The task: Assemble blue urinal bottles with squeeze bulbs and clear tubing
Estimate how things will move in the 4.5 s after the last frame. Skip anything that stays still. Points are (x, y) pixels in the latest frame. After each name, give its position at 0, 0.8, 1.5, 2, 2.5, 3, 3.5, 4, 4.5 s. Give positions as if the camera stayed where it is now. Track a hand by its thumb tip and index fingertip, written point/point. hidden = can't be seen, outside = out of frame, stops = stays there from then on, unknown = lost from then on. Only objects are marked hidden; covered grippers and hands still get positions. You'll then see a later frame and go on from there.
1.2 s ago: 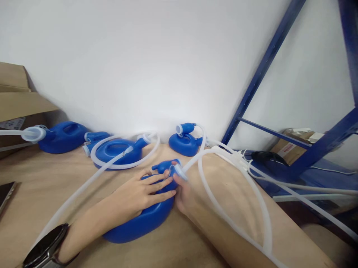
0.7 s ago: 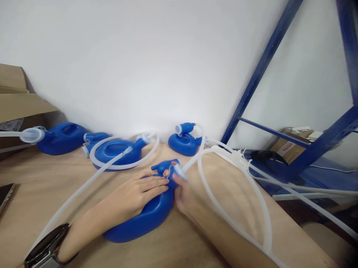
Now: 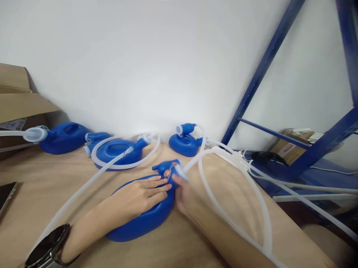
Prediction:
blue urinal bottle: (143, 214) (141, 214) (135, 213) (135, 209) stops
blue squeeze bulb with handle: (166, 166) (166, 166) (166, 166) (174, 176) (181, 185) (200, 159) (198, 152) (200, 154) (201, 157)
long clear tubing: (84, 187) (84, 187) (84, 187) (123, 155) (142, 153) (134, 152) (148, 149) (157, 148) (162, 152)
left hand: (159, 198)/(168, 197) (163, 197)/(165, 199) (153, 184)/(162, 184) (121, 156)/(118, 160) (139, 156)/(140, 154) (149, 157)/(150, 153) (154, 151)/(150, 154) (157, 153)/(157, 149) (164, 151)/(154, 166)

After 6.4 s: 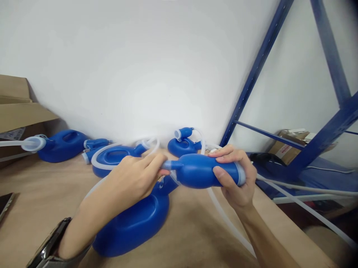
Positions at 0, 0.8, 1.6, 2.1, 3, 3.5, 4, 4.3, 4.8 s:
blue squeeze bulb with handle: (202, 171) (199, 170) (207, 162) (205, 165) (215, 184) (224, 190) (209, 183) (202, 182) (208, 155)
long clear tubing: (95, 188) (100, 192) (149, 161) (160, 163) (175, 184) (196, 160) (115, 189) (117, 182) (102, 184)
left hand: (165, 170)/(165, 165) (165, 161)/(167, 156) (161, 163)/(165, 160) (165, 165)/(174, 155) (181, 171)/(164, 194) (187, 173)/(167, 197) (179, 179)/(168, 187) (177, 174)/(166, 186) (171, 162)/(169, 148)
right hand: (213, 166)/(217, 164) (209, 149)/(213, 162) (216, 160)/(218, 146) (213, 159)/(212, 149) (224, 192)/(230, 182) (237, 201)/(241, 188) (223, 167)/(219, 165) (211, 159)/(207, 164) (222, 145)/(215, 146)

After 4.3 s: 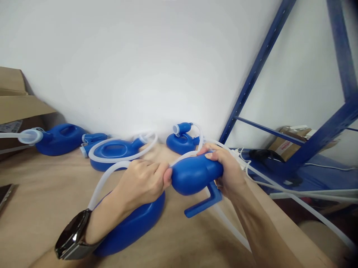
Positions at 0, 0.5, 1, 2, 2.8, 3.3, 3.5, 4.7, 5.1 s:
blue squeeze bulb with handle: (196, 175) (204, 149) (203, 148) (199, 152) (198, 161) (194, 158) (194, 156) (191, 156) (191, 157)
long clear tubing: (107, 173) (94, 176) (107, 155) (111, 156) (106, 154) (103, 149) (103, 147) (101, 149) (100, 149)
left hand: (170, 167)/(160, 179) (164, 154)/(163, 141) (160, 143)/(164, 145) (162, 147)/(169, 153) (173, 164)/(162, 173) (174, 153)/(168, 173) (169, 151)/(169, 169) (161, 151)/(166, 155) (159, 153)/(165, 159)
right hand: (205, 153)/(202, 158) (218, 139)/(212, 140) (220, 137)/(212, 139) (215, 139)/(207, 142) (208, 161)/(206, 155) (209, 153)/(205, 151) (209, 151)/(205, 148) stops

